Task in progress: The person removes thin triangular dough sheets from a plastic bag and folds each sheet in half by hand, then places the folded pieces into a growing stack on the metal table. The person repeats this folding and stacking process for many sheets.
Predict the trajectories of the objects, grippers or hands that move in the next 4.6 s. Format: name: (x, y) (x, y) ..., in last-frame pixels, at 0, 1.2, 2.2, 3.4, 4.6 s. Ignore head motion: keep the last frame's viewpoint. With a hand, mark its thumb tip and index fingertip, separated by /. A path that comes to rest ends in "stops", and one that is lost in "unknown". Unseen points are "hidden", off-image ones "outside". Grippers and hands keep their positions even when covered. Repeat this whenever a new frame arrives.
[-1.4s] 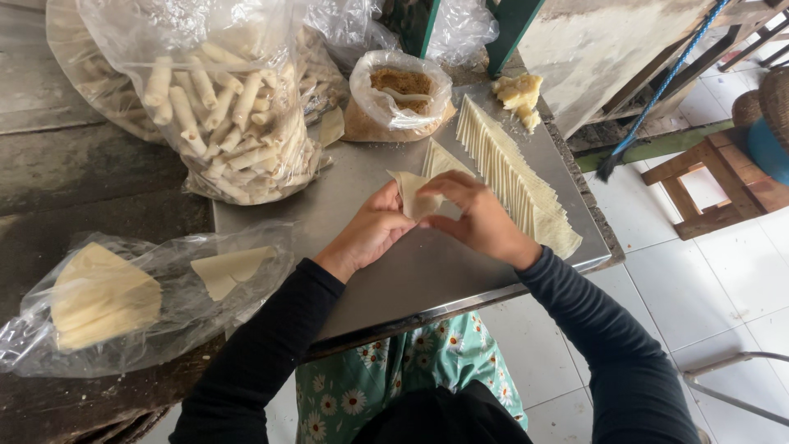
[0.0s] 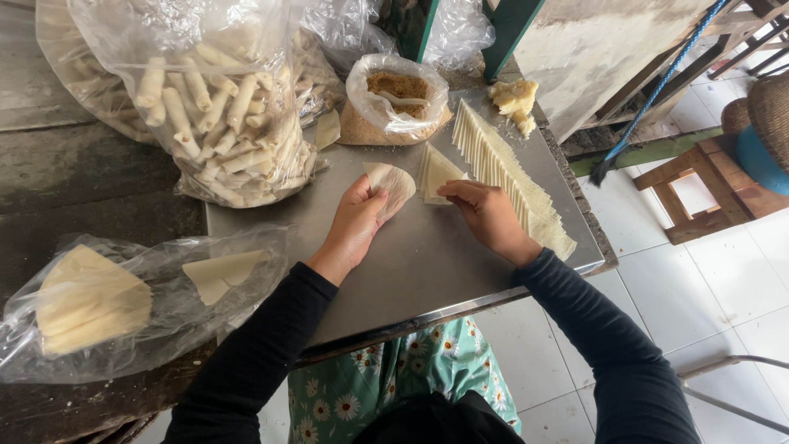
thin triangular dough sheet: hidden (479, 132) (446, 181) hidden hidden
thin triangular dough sheet: (391, 187) (394, 188) (396, 190) (441, 181) (443, 187)
left hand: (387, 189)/(396, 178) (387, 190)/(397, 181) (392, 194)/(401, 173) (437, 183)/(422, 154) (438, 191)/(422, 211)
right hand: (452, 198)/(444, 190) (481, 134)/(477, 124) (455, 209)/(445, 197) (461, 173)/(461, 168) (459, 181)/(458, 172)

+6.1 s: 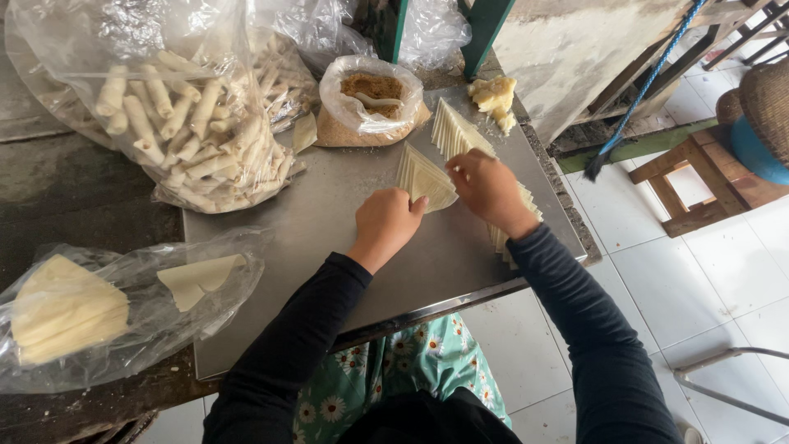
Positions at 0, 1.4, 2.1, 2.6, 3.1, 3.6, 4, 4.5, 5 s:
left hand: (427, 200)/(405, 220) (442, 232)/(420, 185) (441, 231)/(420, 185) (441, 231)/(420, 186) (441, 232)/(419, 187) (442, 232)/(420, 186) (449, 208)/(420, 164) (515, 220)/(485, 177) (526, 216)/(482, 173)
right hand: (457, 173)/(452, 169) (455, 177)/(418, 169) (451, 166)/(414, 167) (434, 147)/(401, 145) (432, 148)/(406, 133) (448, 175)/(424, 160) (539, 196)/(504, 184) (542, 223)/(508, 206) (548, 136)/(519, 115)

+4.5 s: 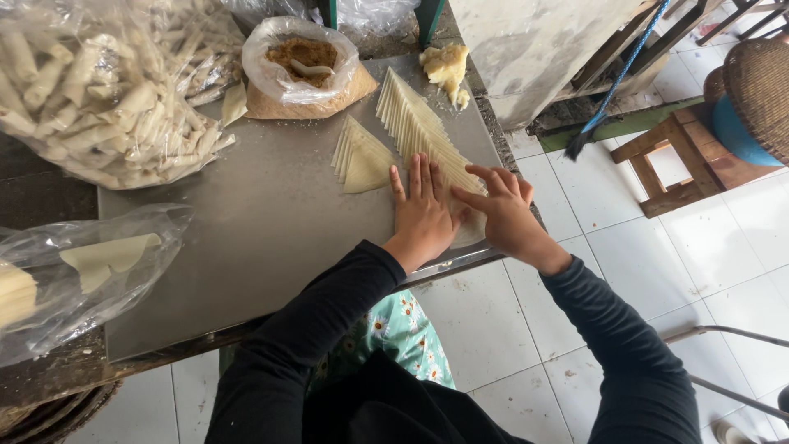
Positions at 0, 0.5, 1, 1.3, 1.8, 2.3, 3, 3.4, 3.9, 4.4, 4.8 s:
left hand: (463, 210)/(433, 163) (472, 207)/(430, 160) (471, 209)/(428, 160) (469, 211)/(427, 159) (468, 213)/(424, 159) (470, 212)/(422, 159) (470, 211)/(422, 162) (473, 214)/(420, 160) (473, 213)/(419, 159) (474, 217)/(419, 162) (469, 193)/(414, 140)
right hand: (489, 214)/(453, 196) (501, 119)/(470, 97) (509, 157)/(472, 150) (498, 205)/(458, 193) (502, 179)/(458, 185) (497, 173)/(454, 196) (463, 113)/(421, 126) (483, 160)/(429, 152) (480, 149)/(432, 160) (473, 97)/(432, 99) (492, 107)/(458, 87)

